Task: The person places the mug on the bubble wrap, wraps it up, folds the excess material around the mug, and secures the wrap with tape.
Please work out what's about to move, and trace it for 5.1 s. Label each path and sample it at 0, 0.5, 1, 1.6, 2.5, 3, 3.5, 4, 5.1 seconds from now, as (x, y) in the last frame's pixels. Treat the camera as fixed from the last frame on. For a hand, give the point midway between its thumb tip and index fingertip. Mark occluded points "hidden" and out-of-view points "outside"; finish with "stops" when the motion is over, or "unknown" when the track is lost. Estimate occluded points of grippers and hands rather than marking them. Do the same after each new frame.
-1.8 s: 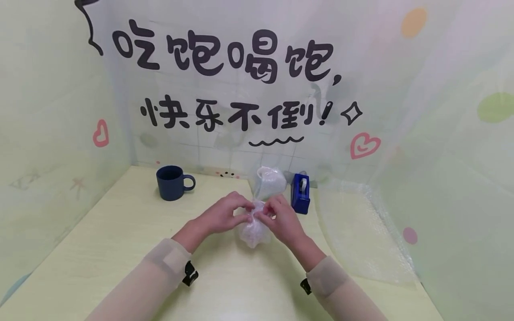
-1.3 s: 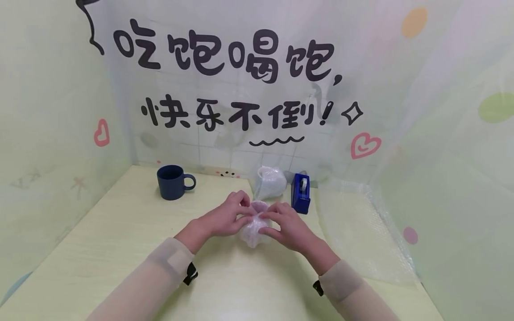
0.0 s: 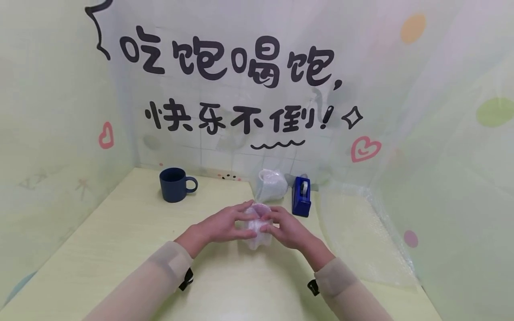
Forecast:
strip of clear tape: hidden hidden hidden hidden hidden hidden (305, 196) (305, 199) (300, 223)
right hand: (254, 226) (263, 210) (300, 197) (299, 199) (302, 194) (297, 197) (295, 201) (298, 203) (286, 239)

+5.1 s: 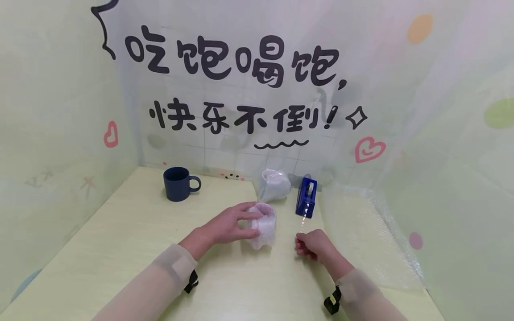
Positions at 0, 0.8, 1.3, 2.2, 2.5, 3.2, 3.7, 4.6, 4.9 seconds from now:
strip of clear tape: (303, 224) (306, 207) (304, 212) (304, 215) (299, 206) (283, 198) (265, 194) stops
right hand: (289, 240) (300, 208) (300, 207) (301, 210) (291, 205) (276, 201) (260, 190) stops

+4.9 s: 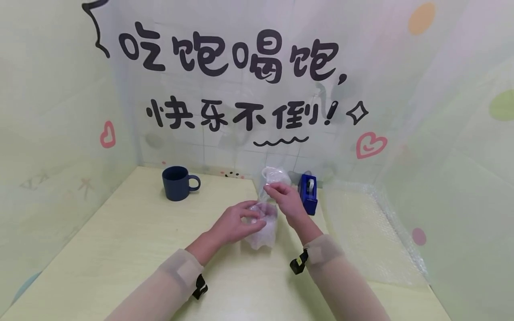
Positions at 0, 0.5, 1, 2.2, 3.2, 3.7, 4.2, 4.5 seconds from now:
strip of clear tape: (263, 195) (260, 201) (259, 204) (260, 206) hidden hidden hidden hidden
left hand: (256, 219) (256, 222) (256, 223) (257, 219) (257, 224) (250, 198) unknown
right hand: (258, 188) (255, 195) (254, 199) (254, 205) (255, 206) (273, 200) (256, 237) (262, 233)

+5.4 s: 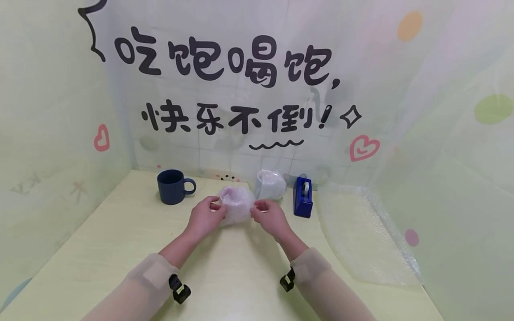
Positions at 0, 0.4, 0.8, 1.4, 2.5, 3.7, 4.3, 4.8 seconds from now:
pink mug in bubble wrap: (236, 205) (237, 187) stops
clear bubble wrap sheet: (365, 235) (365, 235) (365, 235) (365, 235) (366, 236) (364, 216) (286, 217) (253, 254)
left hand: (216, 202) (221, 191) (223, 186) (223, 185) (215, 224) (209, 224) (198, 208) (207, 245)
right hand: (245, 207) (241, 193) (241, 192) (241, 192) (337, 243) (333, 234) (299, 251) (280, 277)

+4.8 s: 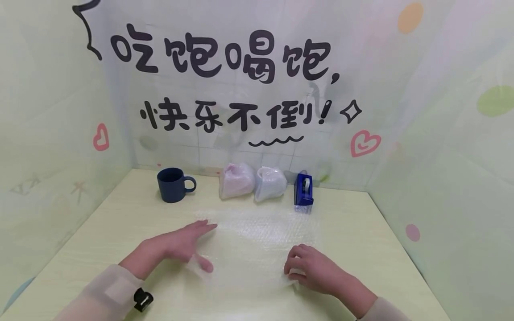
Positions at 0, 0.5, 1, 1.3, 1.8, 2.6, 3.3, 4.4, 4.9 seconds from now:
dark blue mug: (171, 185) (171, 185) (171, 185) (171, 185) (172, 184) (174, 178) (259, 212) (268, 232) (266, 231)
left hand: (207, 243) (204, 249) (205, 237) (185, 192) (162, 181) (167, 174) (250, 209) (260, 227) (260, 227)
right hand: (281, 274) (282, 252) (282, 253) unknown

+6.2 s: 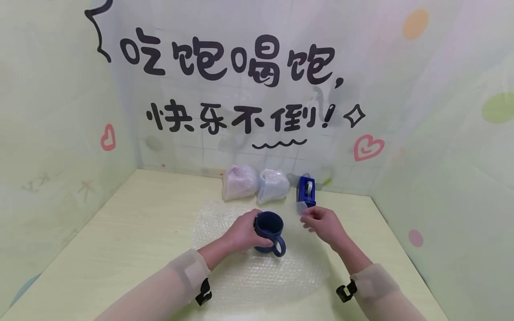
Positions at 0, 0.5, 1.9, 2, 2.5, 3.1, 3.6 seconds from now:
left hand: (261, 230) (262, 230) (233, 205) (221, 197) (203, 209) (245, 211) (255, 222)
right hand: (294, 218) (272, 220) (275, 225) stops

